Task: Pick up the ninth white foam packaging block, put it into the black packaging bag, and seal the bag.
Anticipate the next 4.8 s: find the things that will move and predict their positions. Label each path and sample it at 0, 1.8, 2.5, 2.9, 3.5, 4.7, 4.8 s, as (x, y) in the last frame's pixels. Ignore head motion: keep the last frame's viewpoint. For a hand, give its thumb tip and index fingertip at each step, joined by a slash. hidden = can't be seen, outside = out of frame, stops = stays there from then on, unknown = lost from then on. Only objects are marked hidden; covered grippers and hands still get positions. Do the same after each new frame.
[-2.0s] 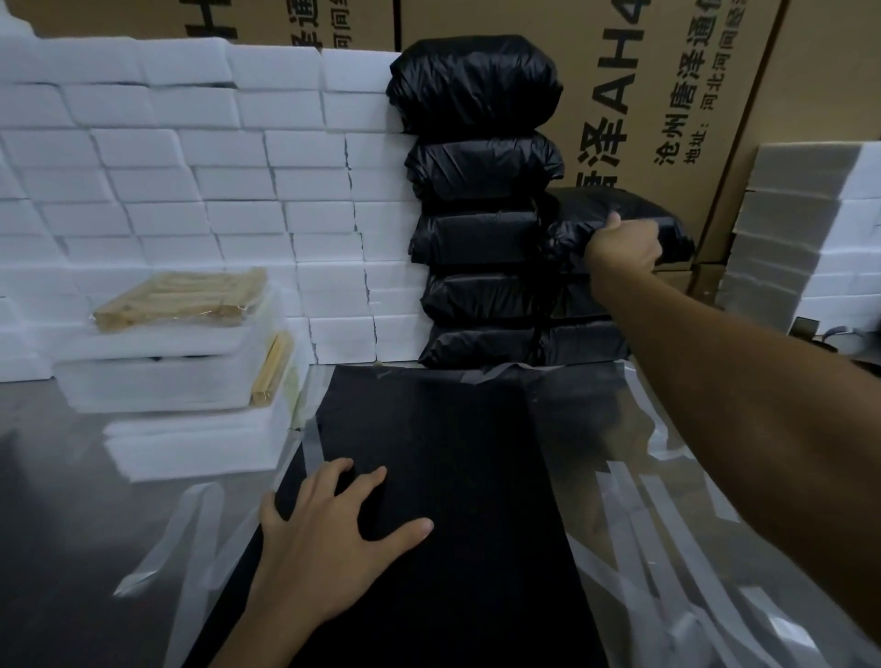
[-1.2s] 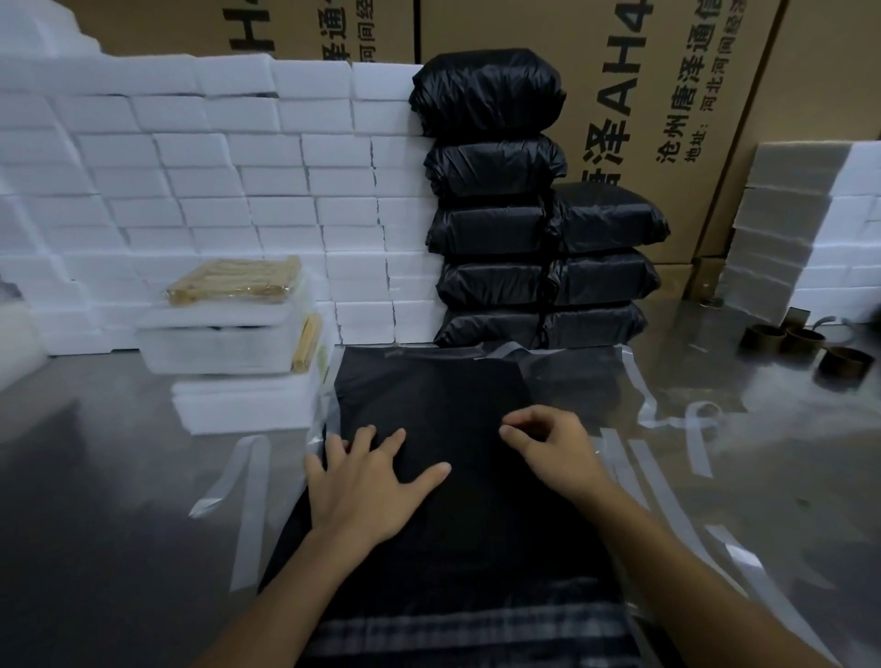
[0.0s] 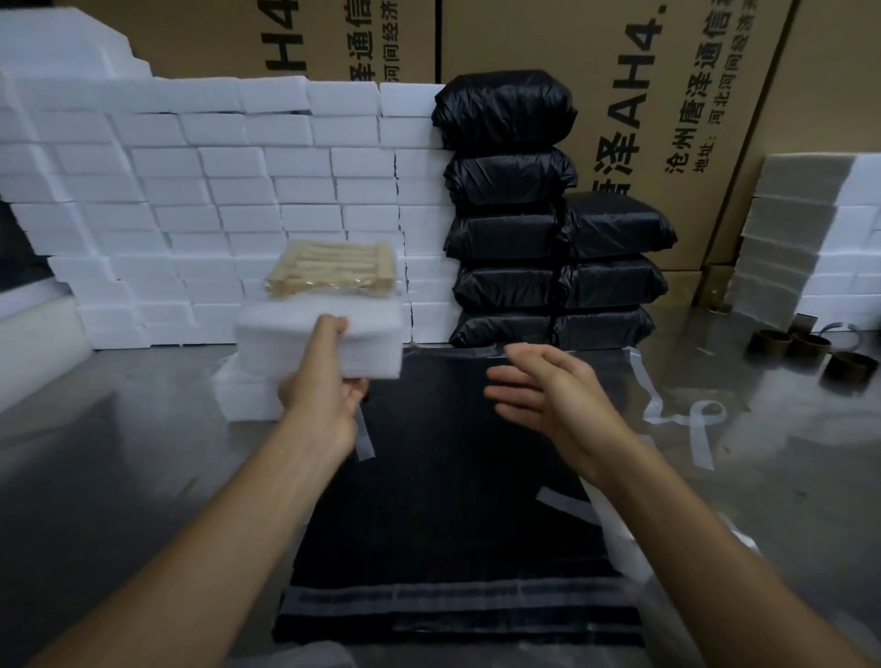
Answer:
white foam block with wooden rack: (324, 324) (608, 422) (579, 479) (561, 512) (540, 551) (527, 525) (526, 519)
black plastic mailing bag: (454, 482) (441, 472) (412, 487) (394, 496) (460, 378) (495, 363) (502, 357)
left hand: (351, 320)/(337, 329) (423, 459)/(450, 450) unknown
right hand: (506, 350)/(501, 352) (697, 384)/(662, 404) unknown

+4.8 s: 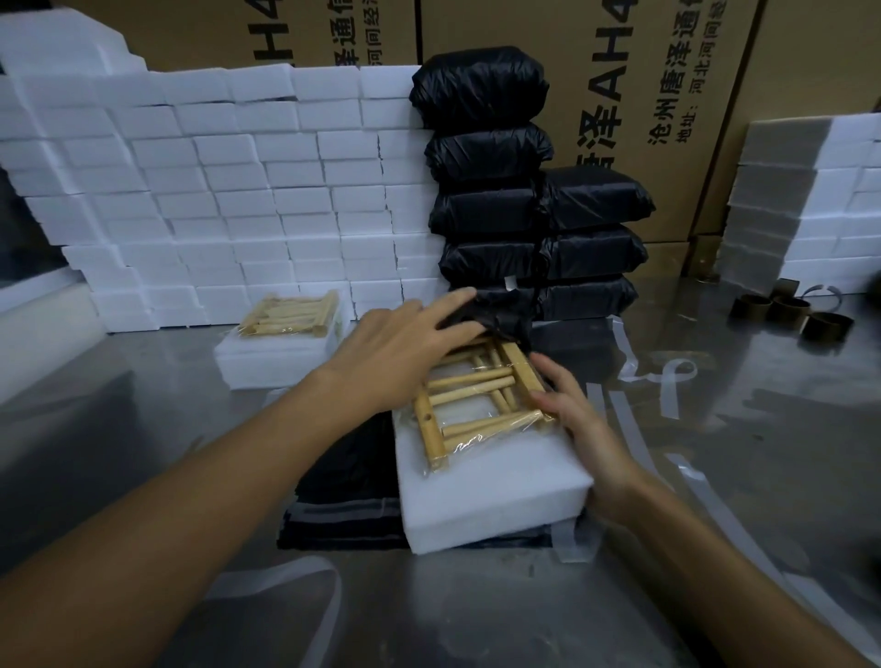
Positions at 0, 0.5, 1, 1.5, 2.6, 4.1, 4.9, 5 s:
white foam block with wooden rack: (489, 455) (464, 461) (470, 456) (473, 475) (473, 442) (468, 408) (452, 428) (455, 431)
black plastic mailing bag: (482, 324) (478, 342) (445, 340) (431, 363) (422, 355) (408, 338) (410, 327) (410, 327)
left hand: (409, 349)/(481, 322) (414, 370)/(464, 349) (384, 362)/(417, 347) (352, 427)/(348, 432) (403, 489)/(391, 402) (363, 408)/(377, 371) (428, 369)/(457, 351) (431, 369)/(453, 358)
right hand: (527, 396)/(521, 351) (477, 383)/(464, 356) (503, 347)/(495, 376) (509, 421)/(503, 418) (537, 515)/(501, 402) (511, 415)/(480, 385) (466, 447)/(473, 346) (470, 450)/(483, 352)

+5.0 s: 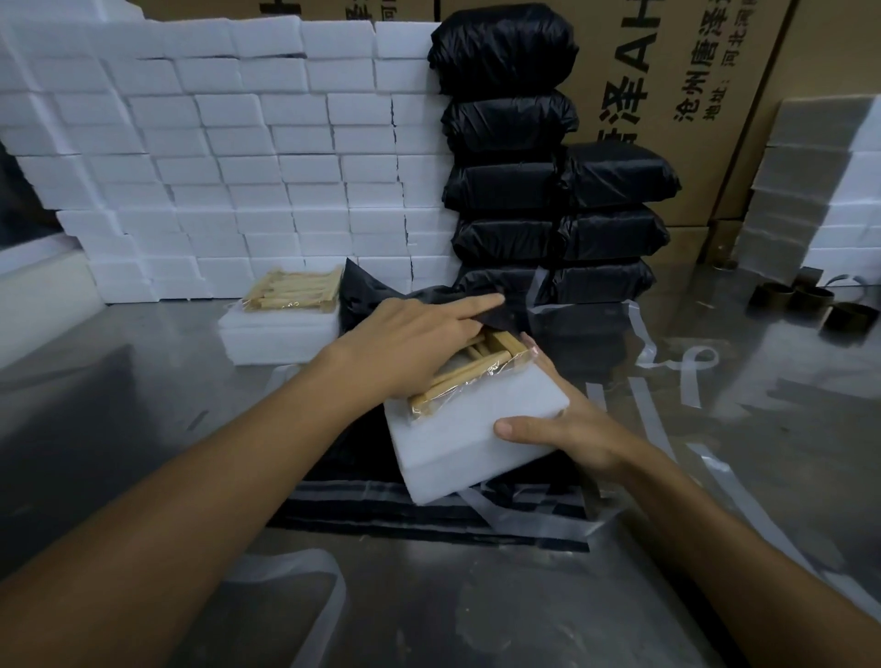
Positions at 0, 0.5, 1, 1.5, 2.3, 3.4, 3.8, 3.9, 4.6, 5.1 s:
white foam block with wooden rack: (475, 413) (461, 403) (467, 412) (460, 398) (459, 382) hidden hidden hidden hidden hidden
black plastic mailing bag: (427, 303) (433, 307) (428, 323) (434, 319) (444, 322) (419, 338) (424, 336) (424, 336) (433, 341) (443, 334)
left hand: (448, 348)/(471, 338) (378, 365)/(410, 324) (380, 395)/(383, 393) (363, 396)/(363, 413) (398, 394)/(380, 373) (425, 405)/(365, 377) (463, 431)/(461, 415) (441, 427)/(456, 426) (480, 428)/(475, 423) (481, 412)/(463, 394)
right hand: (492, 434)/(504, 331) (486, 416)/(498, 348) (504, 464)/(491, 378) (497, 432)/(503, 390) (478, 398)/(531, 385) (450, 372)/(440, 319) (434, 382)/(430, 340) (436, 386)/(439, 336) (467, 348)/(448, 303) (463, 380)/(443, 362)

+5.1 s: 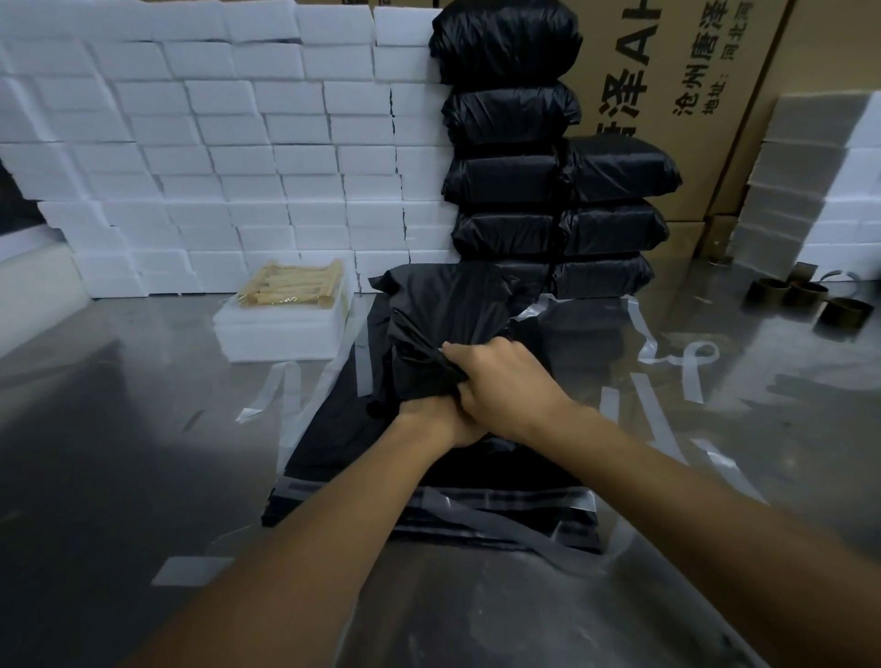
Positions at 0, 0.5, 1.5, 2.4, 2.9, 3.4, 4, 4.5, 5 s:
black plastic mailing bag: (447, 331) (454, 352) (448, 374) (452, 378) (438, 367) (446, 362) (450, 369) (449, 372) (454, 349)
left hand: (485, 409)/(466, 390) (470, 424)/(432, 429) (396, 412)/(352, 416) (443, 292)/(437, 311) (424, 277)/(402, 291) (440, 391)/(396, 338) (380, 400)/(388, 398) (367, 425)/(387, 397) (391, 362)/(374, 387)
right hand: (469, 378)/(448, 359) (549, 420)/(521, 390) (501, 405)/(540, 410) (450, 291)/(461, 306) (467, 319)/(483, 321) (467, 372)/(494, 323) (514, 388)/(515, 386) (563, 423)/(517, 386) (544, 372)/(531, 376)

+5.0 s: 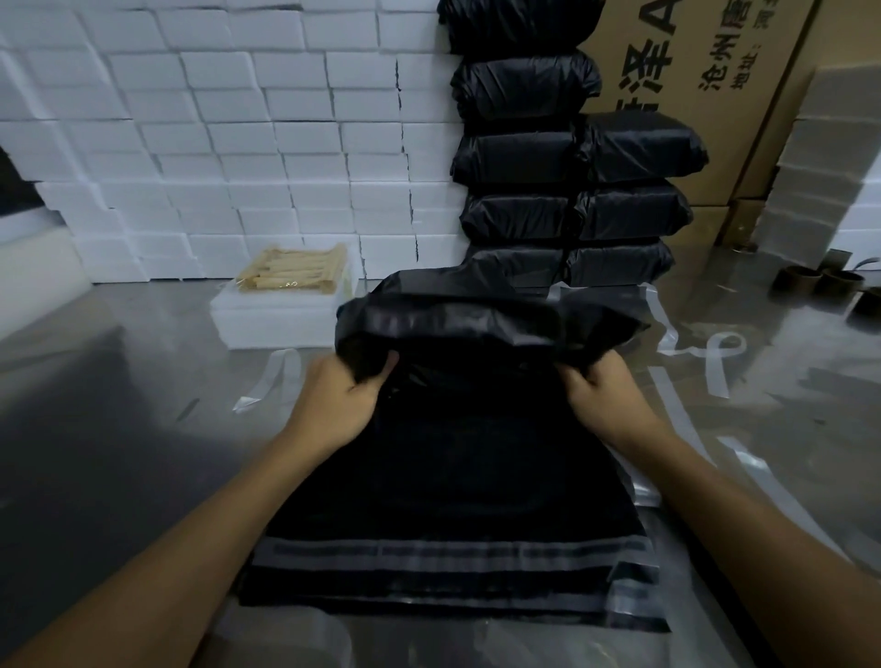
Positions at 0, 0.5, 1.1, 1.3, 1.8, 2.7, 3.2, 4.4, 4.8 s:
translucent adhesive liner strip: hidden hidden hidden hidden (462, 326) (439, 331) (477, 330) stops
left hand: (395, 350)/(376, 376) (387, 319)/(380, 335) (338, 293)/(345, 278) (337, 297)/(345, 305) (332, 292)/(346, 323) (339, 379)/(362, 332) (332, 376)/(358, 331) (335, 359)/(351, 317) (331, 366)/(350, 321)
right hand: (557, 363)/(543, 367) (539, 377)/(538, 350) (554, 295)/(547, 292) (572, 294)/(563, 289) (572, 280)/(559, 304) (518, 314)/(502, 303) (330, 349)/(332, 338) (320, 349)/(339, 331) (328, 348)/(338, 346)

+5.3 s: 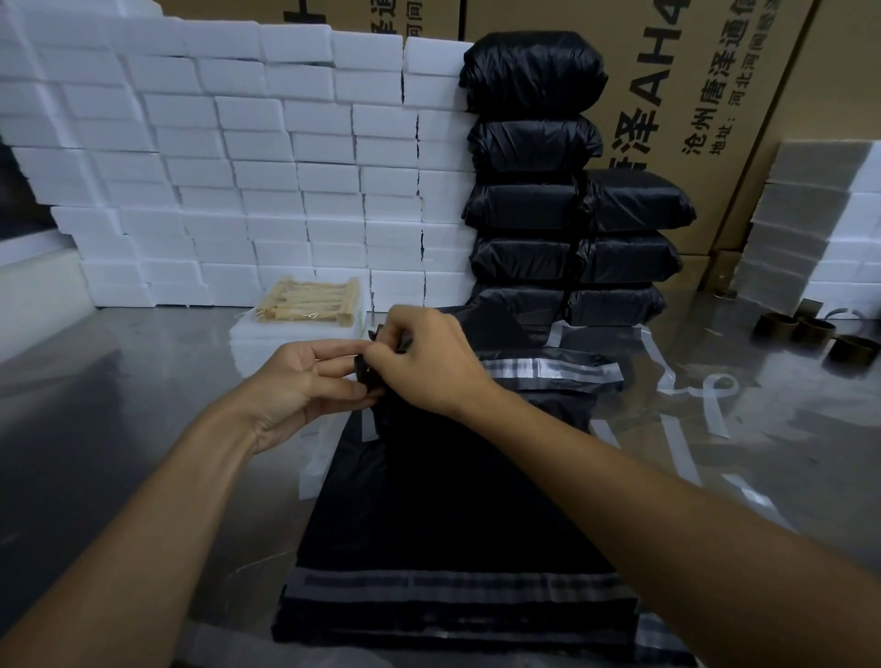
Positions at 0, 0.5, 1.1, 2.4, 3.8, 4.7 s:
translucent adhesive liner strip: (502, 368) (452, 335) (547, 320) hidden hidden hidden
left hand: (362, 398)/(379, 350) (363, 401)/(378, 351) (358, 404)/(379, 357) (348, 386)/(363, 336) (361, 375)/(354, 400) (472, 374)/(462, 339)
right hand: (374, 347)/(390, 356) (466, 332)/(447, 322) (566, 274)/(607, 296) (568, 388)/(556, 364) (553, 351)/(569, 373) (481, 369)/(473, 344)

